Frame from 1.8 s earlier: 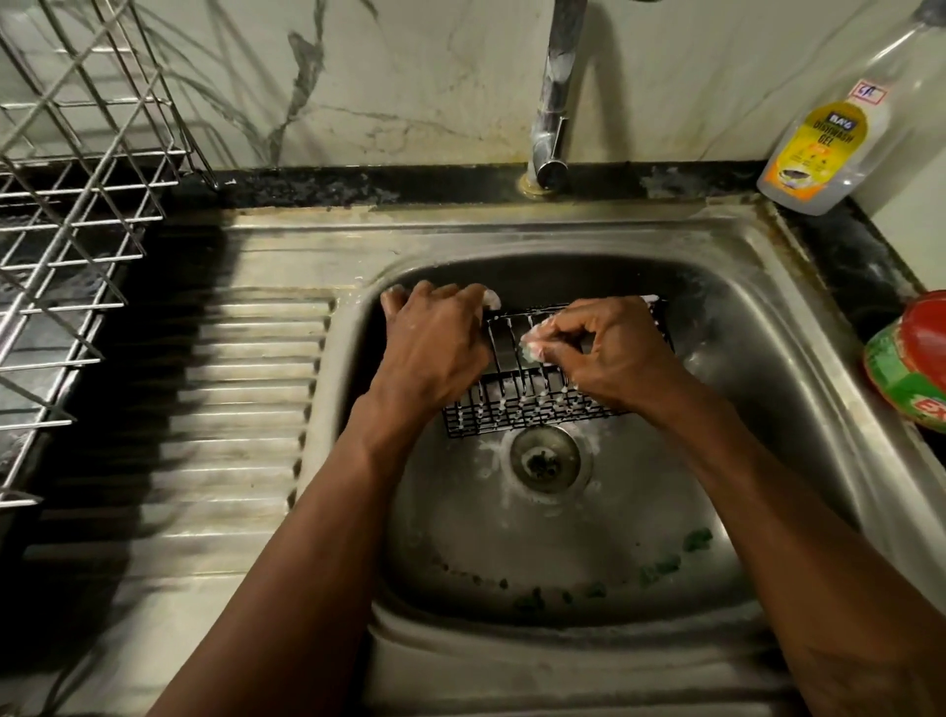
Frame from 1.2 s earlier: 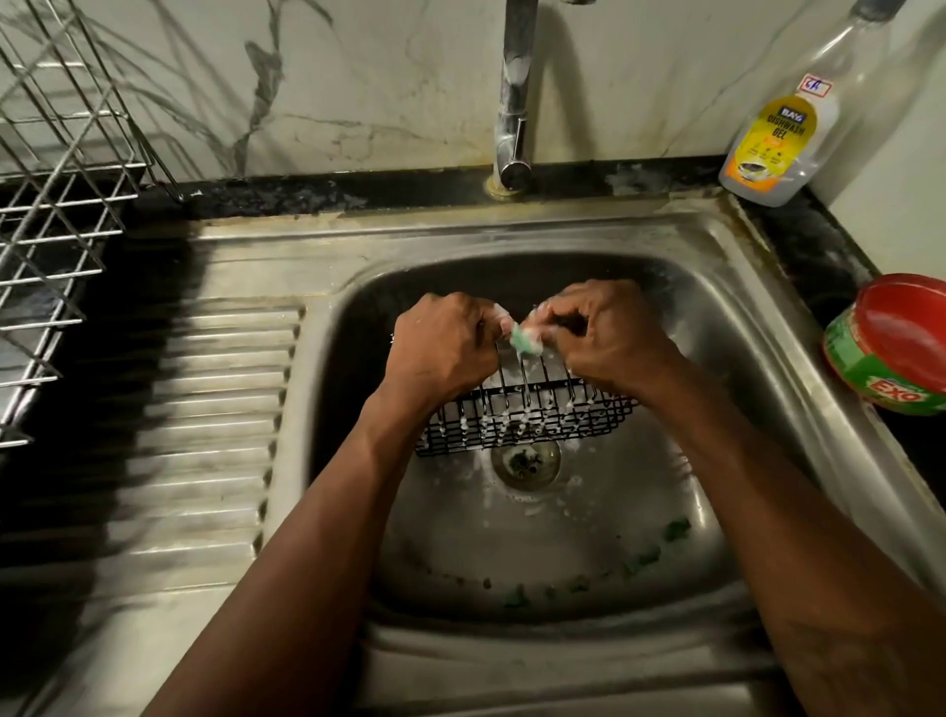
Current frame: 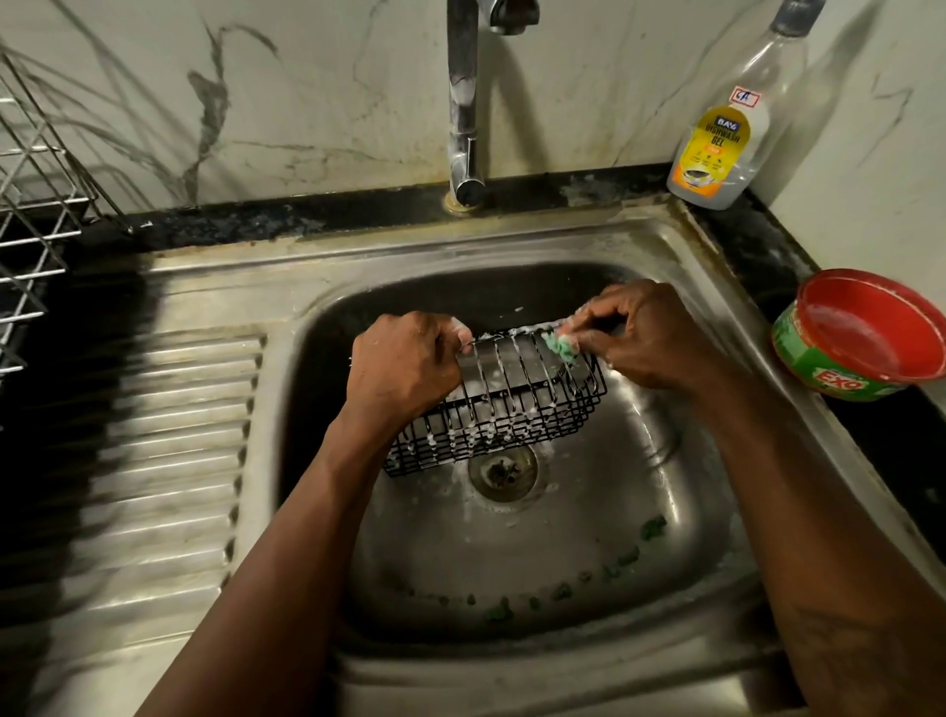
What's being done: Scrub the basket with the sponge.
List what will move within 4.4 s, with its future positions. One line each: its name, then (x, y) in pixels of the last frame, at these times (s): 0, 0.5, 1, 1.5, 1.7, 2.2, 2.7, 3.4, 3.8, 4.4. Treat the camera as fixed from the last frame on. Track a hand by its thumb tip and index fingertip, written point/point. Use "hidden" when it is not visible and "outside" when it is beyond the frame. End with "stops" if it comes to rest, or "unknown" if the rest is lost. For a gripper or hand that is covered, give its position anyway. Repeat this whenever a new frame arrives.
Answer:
black wire basket: (491, 396) (489, 393) (518, 355) (525, 355) (513, 358) (513, 364) (512, 366) (529, 350) (498, 349) (501, 348)
small green sponge: (560, 346) (588, 366) (601, 238) (547, 242) (532, 255) (521, 269) (523, 261) (585, 248) (481, 309) (471, 319)
left hand: (447, 340)/(463, 344) (448, 334)/(459, 342) (459, 294)/(439, 363) (487, 263)/(497, 315) (449, 288)/(466, 337) (442, 294)/(458, 347) (435, 299)/(453, 347) (446, 303)/(461, 354) (409, 297)/(425, 344) (421, 299)/(443, 340)
right hand: (569, 339)/(565, 327) (598, 357)/(586, 348) (617, 251)/(612, 228) (573, 244)/(572, 233) (561, 255)/(557, 239) (542, 274)/(540, 275) (555, 257)/(545, 249) (604, 252)/(598, 234) (518, 295)/(492, 288) (488, 304)/(473, 294)

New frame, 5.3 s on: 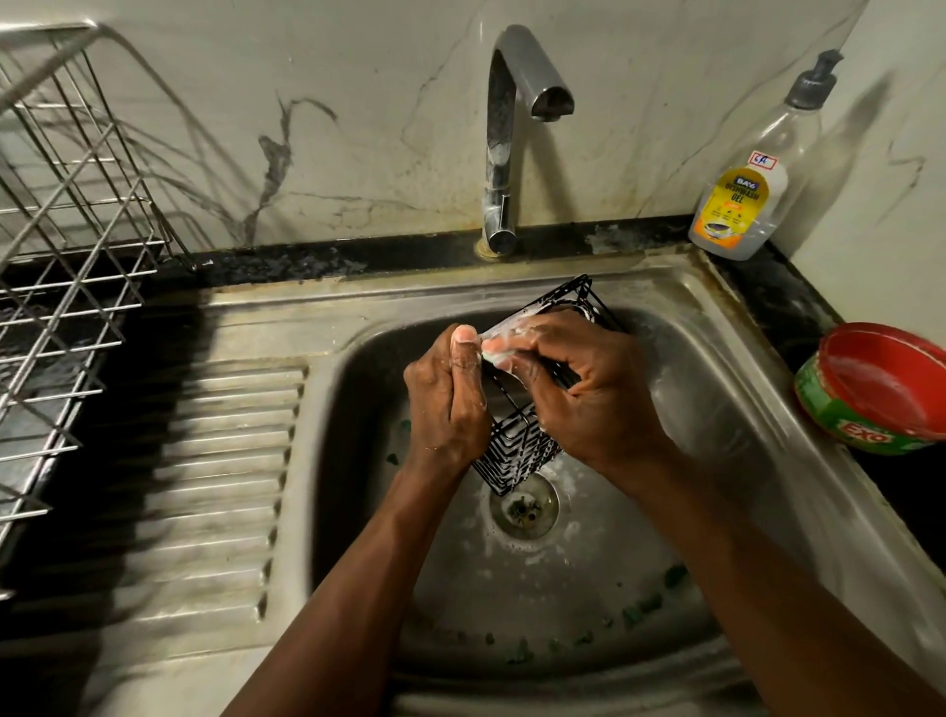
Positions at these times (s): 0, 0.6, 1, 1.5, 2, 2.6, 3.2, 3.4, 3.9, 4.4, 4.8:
black wire basket: (525, 387) (515, 385) (507, 385) (520, 382) (522, 386) (538, 372) (511, 378) (520, 357) (566, 413) (559, 403) (548, 404)
small green sponge: (498, 356) (515, 366) (509, 362) (460, 343) (570, 311) (554, 281) (586, 307) (597, 315) (453, 397) (484, 382) (535, 365)
left hand: (458, 331)/(483, 363) (432, 317)/(451, 361) (424, 319)/(446, 359) (439, 330)/(463, 357) (440, 323)/(459, 364) (453, 327)/(467, 367) (561, 279)/(537, 322) (554, 256)/(538, 321) (436, 388)/(455, 427) (422, 379)/(440, 403) (418, 382)/(444, 404)
right hand: (506, 348)/(500, 338) (543, 346)/(531, 333) (538, 343)/(526, 332) (487, 338)/(471, 326) (600, 301)/(591, 283) (571, 281)/(557, 270) (595, 343)/(581, 332) (603, 305)/(599, 297) (472, 405)/(461, 413) (487, 396)/(478, 390) (544, 384)/(526, 370)

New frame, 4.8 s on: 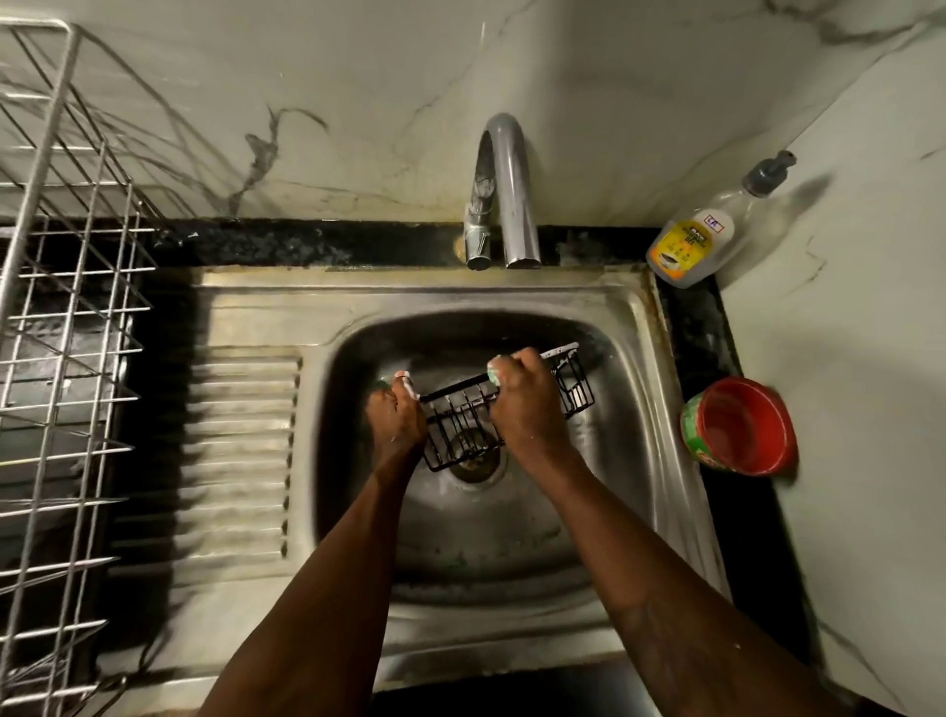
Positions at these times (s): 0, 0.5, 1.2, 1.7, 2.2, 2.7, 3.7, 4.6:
small green sponge: (494, 373) (484, 393) (494, 384) (485, 435) (489, 406) (447, 405) (548, 388) (553, 371)
left hand: (396, 376)/(417, 398) (396, 375)/(406, 382) (397, 376)/(406, 384) (398, 363)/(406, 392) (401, 375)/(416, 398) (405, 369)/(412, 397) (408, 368)/(417, 402) (395, 375)/(407, 390)
right hand: (499, 390)/(486, 375) (512, 410)/(495, 388) (503, 397)/(488, 381) (495, 446)/(488, 435) (495, 420)/(490, 416) (455, 414)/(453, 406) (560, 389)/(551, 382) (561, 382)/(552, 371)

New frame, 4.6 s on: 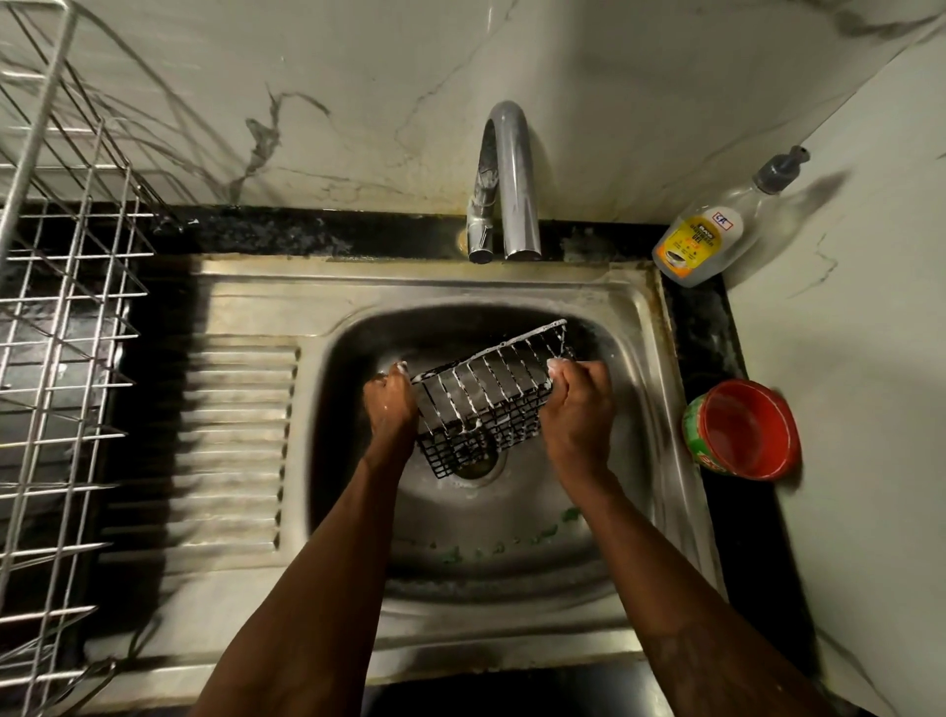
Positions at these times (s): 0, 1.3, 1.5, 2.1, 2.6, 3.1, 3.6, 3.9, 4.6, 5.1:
black wire basket: (486, 398) (486, 421) (492, 423) stops
small green sponge: (554, 368) (423, 384) (408, 391) (409, 400) (429, 461) (435, 465) (431, 395) (441, 471) (453, 404) (457, 394)
left hand: (394, 368)/(406, 384) (404, 401)/(411, 391) (405, 403)/(413, 401) (402, 399)/(414, 405) (411, 409)/(415, 418) (404, 405)/(409, 403) (404, 407)/(409, 403) (402, 410)/(413, 408) (430, 404)/(423, 392) (439, 404)/(432, 396)
right hand: (562, 379)/(553, 368) (437, 386)/(429, 380) (414, 390)/(404, 383) (414, 401)/(407, 401) (442, 463)/(424, 458) (450, 483)/(436, 475) (443, 414)/(433, 410) (451, 477)/(439, 476) (459, 415)/(457, 413) (465, 391)/(457, 390)

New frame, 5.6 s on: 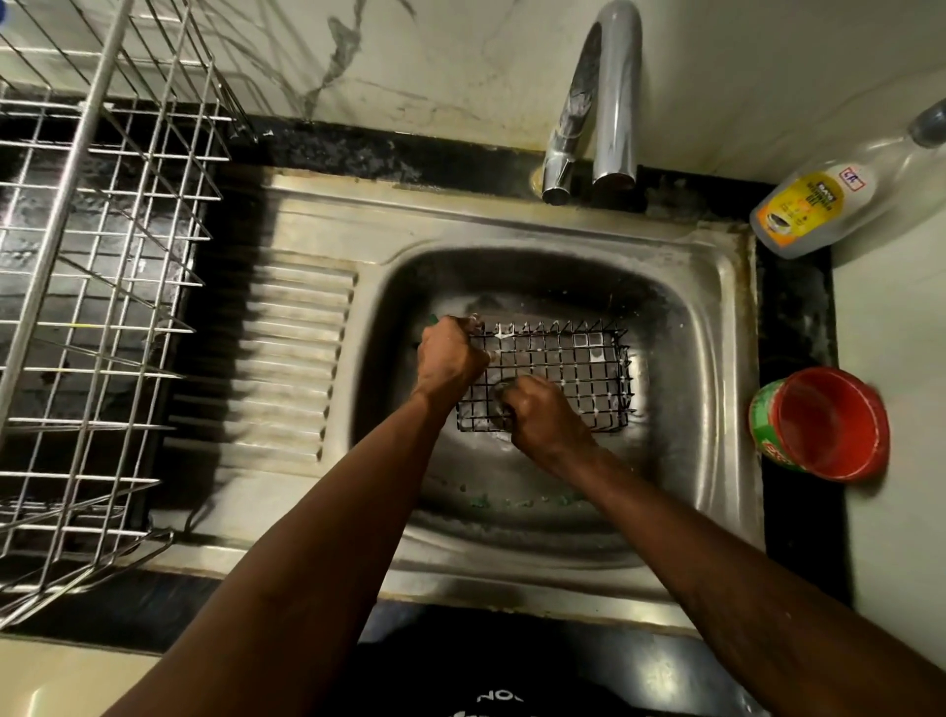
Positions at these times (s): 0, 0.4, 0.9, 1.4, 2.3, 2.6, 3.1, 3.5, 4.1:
small green sponge: (503, 399) (512, 337) (544, 334) (555, 327) (553, 347) (584, 359) (571, 371) hidden hidden
right hand: (514, 416)/(500, 406) (531, 332)/(517, 330) (553, 349)/(548, 321) (576, 338)/(568, 331) (546, 349)/(545, 358) (596, 376)/(591, 362) (576, 388)/(567, 378) (509, 419)/(500, 404) (532, 439)/(523, 411)

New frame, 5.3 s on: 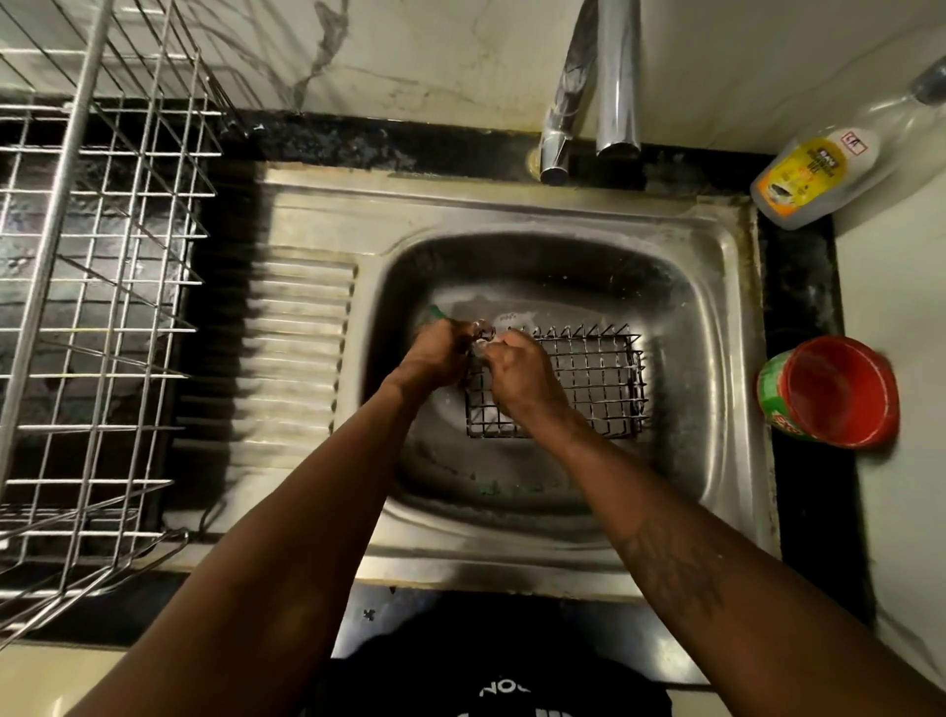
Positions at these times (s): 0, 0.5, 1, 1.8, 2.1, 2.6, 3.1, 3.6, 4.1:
black wire basket: (556, 383) (543, 381) (538, 386) (525, 389) (525, 388) (523, 387) (524, 385) (517, 389) (516, 381)
small green sponge: (482, 349) hidden hidden (543, 338) (522, 407) (557, 398) (614, 343) (610, 414) (567, 399)
left hand: (469, 353)/(484, 339) (464, 341)/(475, 330) (456, 336)/(477, 329) (442, 342)/(466, 330) (440, 339)/(465, 326) (441, 339)/(459, 332) (431, 340)/(452, 330) (417, 351)/(443, 336) (421, 353)/(438, 337)
right hand: (490, 352)/(483, 354) (490, 395)/(477, 392) (488, 420)/(475, 415) (556, 344)/(549, 332) (546, 410)/(530, 397) (578, 410)/(563, 393) (622, 376)/(616, 352) (615, 439)/(615, 416) (562, 419)/(566, 390)

